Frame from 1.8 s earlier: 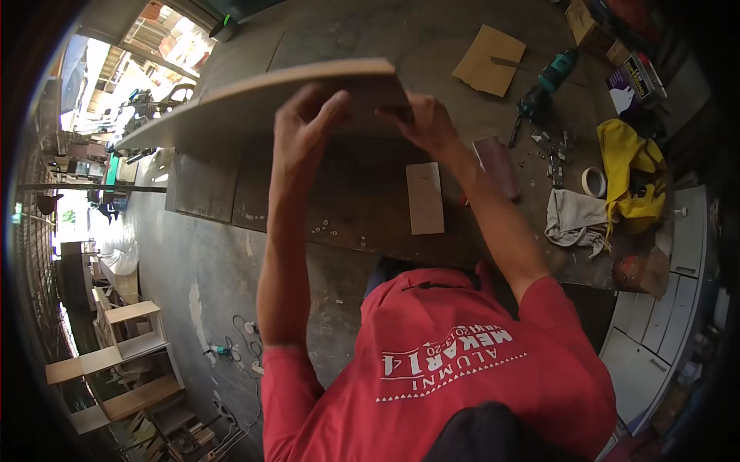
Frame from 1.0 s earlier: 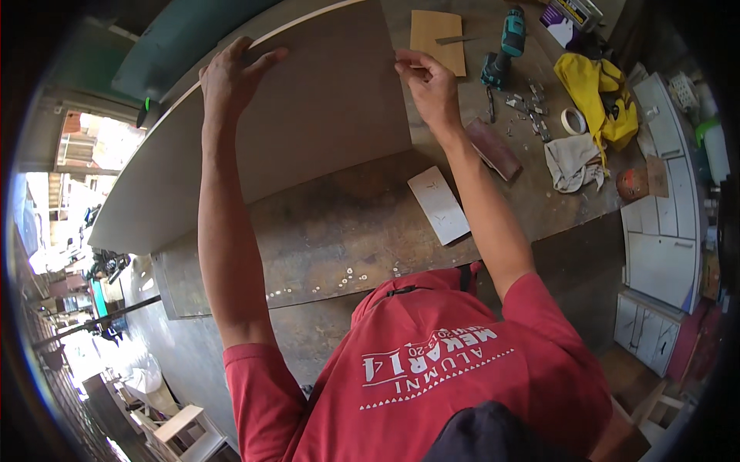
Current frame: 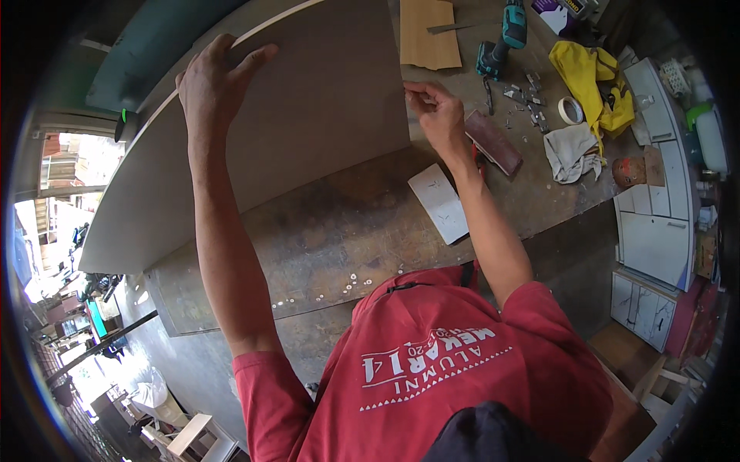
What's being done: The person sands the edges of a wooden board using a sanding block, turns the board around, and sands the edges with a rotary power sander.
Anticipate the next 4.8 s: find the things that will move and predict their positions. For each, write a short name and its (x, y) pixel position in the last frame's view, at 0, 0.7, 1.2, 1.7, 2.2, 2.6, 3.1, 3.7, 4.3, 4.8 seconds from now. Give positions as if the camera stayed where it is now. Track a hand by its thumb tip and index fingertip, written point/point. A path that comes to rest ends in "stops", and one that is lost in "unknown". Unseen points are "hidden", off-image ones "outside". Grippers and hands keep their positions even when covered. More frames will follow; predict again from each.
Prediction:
large laminated wooden board: (272, 141) (258, 159) (258, 166) (256, 161) (260, 164) (232, 187) (246, 176) (239, 171) (234, 162) (231, 166)
sanding block with reddish sandpaper and white back: (494, 143) (494, 143) (494, 143) (478, 134) (506, 131) (478, 113) (448, 91) (435, 54) (420, 26) (449, 50)
left hand: (277, 48)/(238, 46) (276, 78)/(235, 73) (281, 79)/(236, 76) (279, 75)/(237, 72) (272, 81)/(228, 82) (377, 70)/(341, 46) (381, 68)/(340, 44) (394, 65)/(357, 38) (387, 51)/(351, 24) (377, 48)/(342, 23)
right hand: (408, 93)/(405, 86) (403, 61)/(406, 53) (411, 61)/(413, 53) (476, 127)/(486, 110) (520, 148)/(504, 135) (505, 112)/(510, 80) (450, 84)/(440, 61) (449, 36)/(434, 18) (431, 17)/(421, 1) (463, 34)/(446, 16)

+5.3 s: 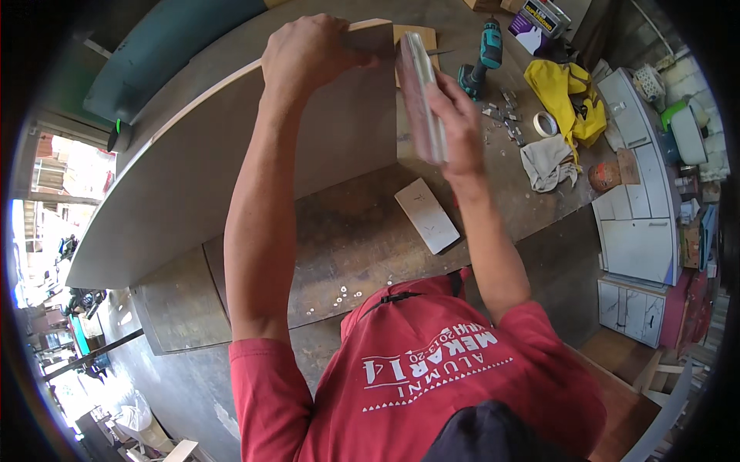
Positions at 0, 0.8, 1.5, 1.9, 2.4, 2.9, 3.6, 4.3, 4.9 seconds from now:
large laminated wooden board: (231, 162) (242, 163) (239, 160) (232, 159) (238, 164) (238, 168) (237, 168) (241, 179) (294, 232)
sanding block with reddish sandpaper and white back: (422, 98) (409, 71) (420, 97) (409, 106) (407, 122) (409, 147) (498, 182) stops
small white rectangular wood offcut: (427, 216) (427, 216) (427, 216) (427, 216) (427, 216) (427, 216) (427, 215) (457, 180) (456, 187)
left hand: (370, 65)/(343, 35) (370, 61)/(339, 41) (365, 71)/(330, 50) (367, 71)/(331, 50) (370, 72)/(333, 50) (372, 71)/(336, 50) (371, 71)/(338, 44) (381, 85)/(342, 55) (398, 169)/(354, 161)
right hand: (431, 83)/(420, 66) (411, 56)/(403, 45) (413, 102)/(405, 71) (405, 113)/(397, 84) (408, 130)/(398, 111) (413, 154)/(408, 135) (435, 199)/(448, 172) (437, 185)/(443, 183) (409, 194)/(404, 176)

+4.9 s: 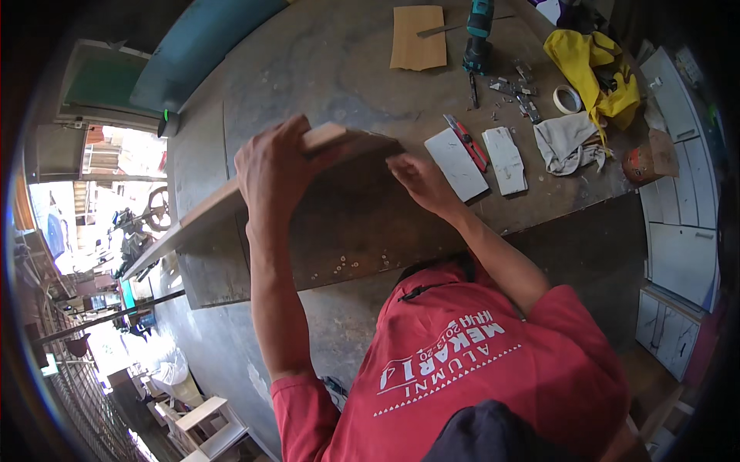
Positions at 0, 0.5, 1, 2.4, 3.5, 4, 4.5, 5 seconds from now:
large laminated wooden board: (249, 202) (285, 226) (258, 275) (253, 271) (271, 256) (273, 264) (255, 240) (265, 185)
left hand: (342, 148)/(301, 145) (342, 230)/(338, 222) (390, 314)/(379, 284) (238, 316)/(246, 312) (232, 308)/(238, 298) (223, 309)/(231, 297) (184, 266)/(194, 252) (184, 168)/(199, 157)
right hand: (392, 171)/(392, 154) (396, 186)/(368, 196) (420, 219)/(398, 228) (319, 255)/(321, 247) (481, 226)/(488, 242) (490, 243)/(489, 251) (464, 348)/(461, 339) (393, 361)/(396, 349)

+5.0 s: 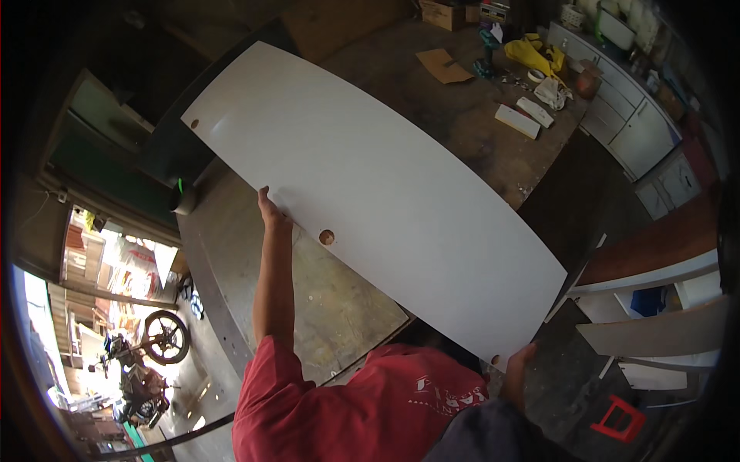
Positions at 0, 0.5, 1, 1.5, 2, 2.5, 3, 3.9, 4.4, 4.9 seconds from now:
large laminated wooden board: (376, 191) (385, 182) (387, 193) (426, 226) (450, 245) (450, 244) (442, 228) (473, 185) (477, 188) (459, 190)
left hand: (267, 184)/(278, 179) (285, 166)/(296, 164) (297, 178)/(278, 187) (336, 232)/(319, 221) (388, 242)/(379, 222) (456, 347)/(457, 327) (422, 313)/(418, 307) (485, 262)/(491, 235) (407, 206)/(424, 208) (375, 215)/(391, 211)
right hand: (539, 341)/(531, 333) (526, 346)/(518, 345) (537, 349)/(527, 348) (529, 352)/(522, 347) (509, 373)/(500, 370) (487, 404)/(485, 403) (509, 390)/(528, 382) (602, 337)/(601, 326) (638, 358)/(632, 345) (619, 341)/(615, 336)

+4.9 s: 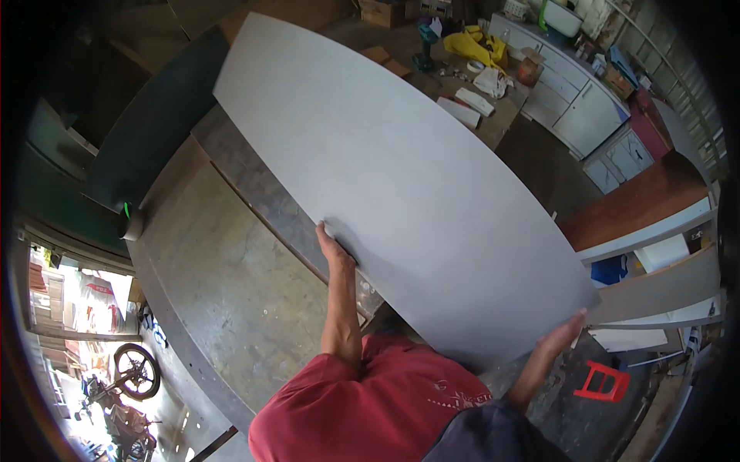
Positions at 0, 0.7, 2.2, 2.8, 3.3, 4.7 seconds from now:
large laminated wooden board: (399, 185) (355, 232) (403, 264) stops
teal and black rotary power sander: (445, 440) (445, 440) (445, 440) (445, 440) (445, 440) outside
left hand: (318, 219)/(333, 213) (281, 245)/(289, 245) (441, 360)/(455, 343) (387, 389)/(395, 378) (356, 419)/(353, 414) (353, 448)/(358, 432)
right hand: (584, 309)/(579, 305) (509, 287)/(500, 290) (443, 432)/(438, 434) outside outside outside

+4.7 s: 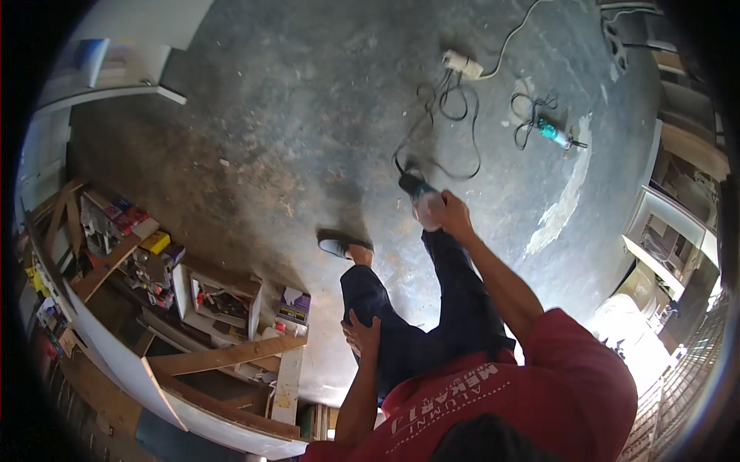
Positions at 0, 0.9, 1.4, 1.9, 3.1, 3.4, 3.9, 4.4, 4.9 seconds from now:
teal and black rotary power sander: (421, 195) hidden hidden hidden (149, 317) (137, 285) (126, 259) (119, 245) (118, 239)
right hand: (431, 207)/(440, 199) outside (670, 154)/(660, 131) unknown

